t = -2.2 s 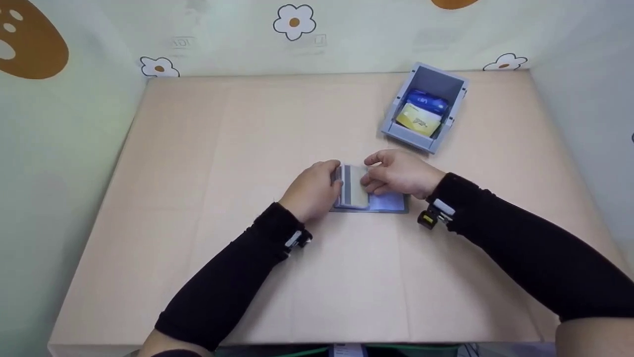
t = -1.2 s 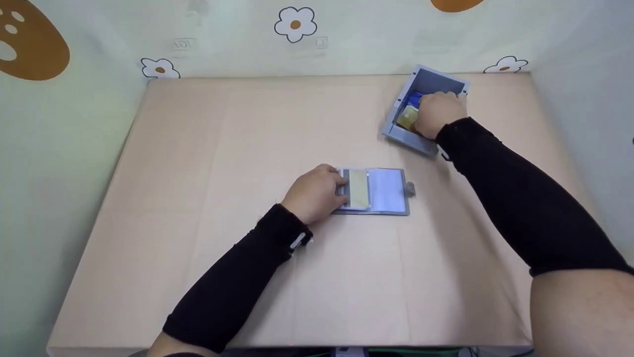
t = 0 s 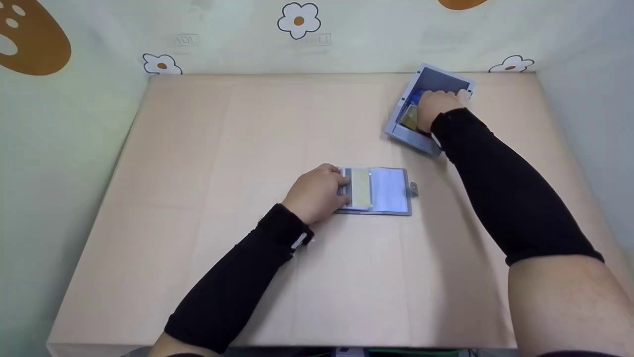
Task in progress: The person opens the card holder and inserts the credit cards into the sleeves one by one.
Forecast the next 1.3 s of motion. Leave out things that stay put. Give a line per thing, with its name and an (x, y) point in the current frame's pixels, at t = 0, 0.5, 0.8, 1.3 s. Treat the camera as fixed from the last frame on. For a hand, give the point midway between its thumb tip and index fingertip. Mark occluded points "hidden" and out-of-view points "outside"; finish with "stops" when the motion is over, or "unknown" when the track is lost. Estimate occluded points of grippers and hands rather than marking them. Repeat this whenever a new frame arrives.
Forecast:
yellow credit card: (411, 117) (410, 121) (411, 120) (421, 104)
right hand: (424, 114) (424, 114) (421, 106) (424, 97)

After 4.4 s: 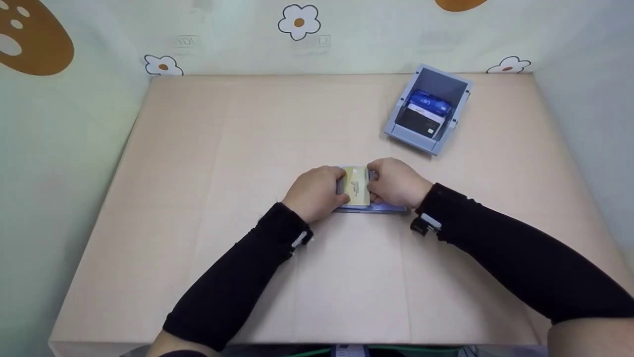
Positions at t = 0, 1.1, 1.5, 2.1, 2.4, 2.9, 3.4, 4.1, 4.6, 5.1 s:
black credit card: (419, 123) (419, 123) (419, 123) (419, 123) (413, 118) (412, 118) (416, 113) (386, 133) (363, 162) (363, 182)
left hand: (342, 189) (347, 186) (351, 182) (352, 180) unknown
right hand: (365, 179) (419, 119) (420, 126) (424, 119) (425, 120) (425, 118) (424, 111) (383, 134) (371, 163) (383, 192)

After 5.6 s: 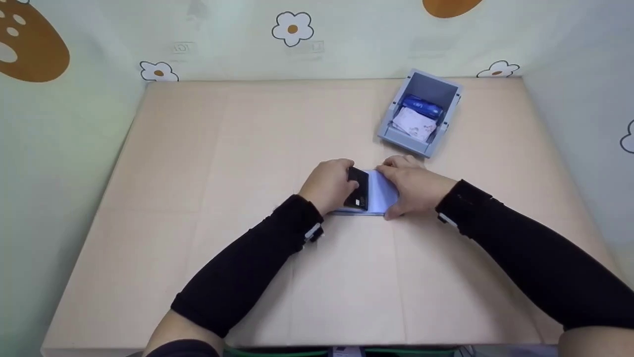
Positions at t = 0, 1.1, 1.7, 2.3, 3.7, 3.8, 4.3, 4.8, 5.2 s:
black credit card: (357, 188) (368, 189) (376, 190) (381, 190) (380, 187) (380, 187) (375, 186) (354, 190) (352, 189)
left hand: (351, 176) (356, 176) (362, 179) (370, 181) (363, 175) (364, 174) (360, 176) (345, 173) (342, 178)
right hand: (377, 195) (377, 195) (377, 196) (378, 196) (386, 184) (386, 184) (378, 181) (359, 191) (383, 153)

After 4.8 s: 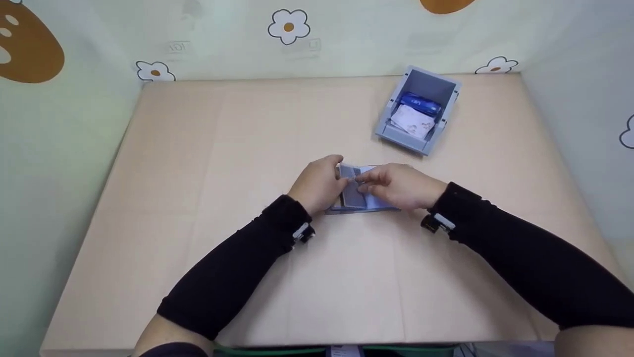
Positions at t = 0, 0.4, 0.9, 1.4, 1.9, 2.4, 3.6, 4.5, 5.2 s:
white patterned credit card: (412, 122) (412, 122) (412, 122) (412, 122) (395, 118) (395, 118) (387, 137) (361, 186) (348, 189)
left hand: (343, 171) (340, 177) (340, 186) stops
right hand: (357, 190) (381, 151) (411, 125) (415, 120) (414, 113) (415, 112) (397, 126) (369, 176) (363, 181)

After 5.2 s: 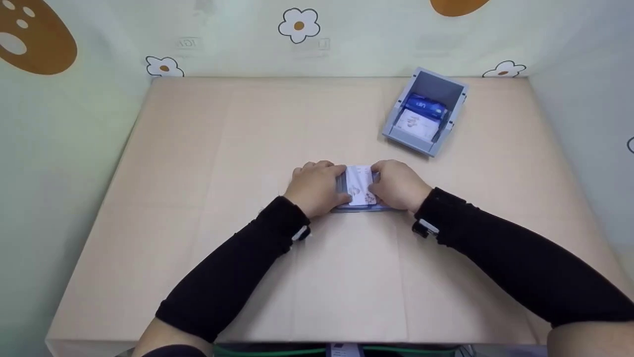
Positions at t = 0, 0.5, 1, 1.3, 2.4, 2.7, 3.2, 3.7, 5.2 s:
left hand: (346, 186) (344, 187) (339, 175) (340, 171) (348, 168) (368, 172) (373, 177) (375, 192) (378, 193)
right hand: (369, 181) (361, 190) (362, 197) (361, 198) (394, 184) (394, 182) (397, 180) (387, 188) (379, 189)

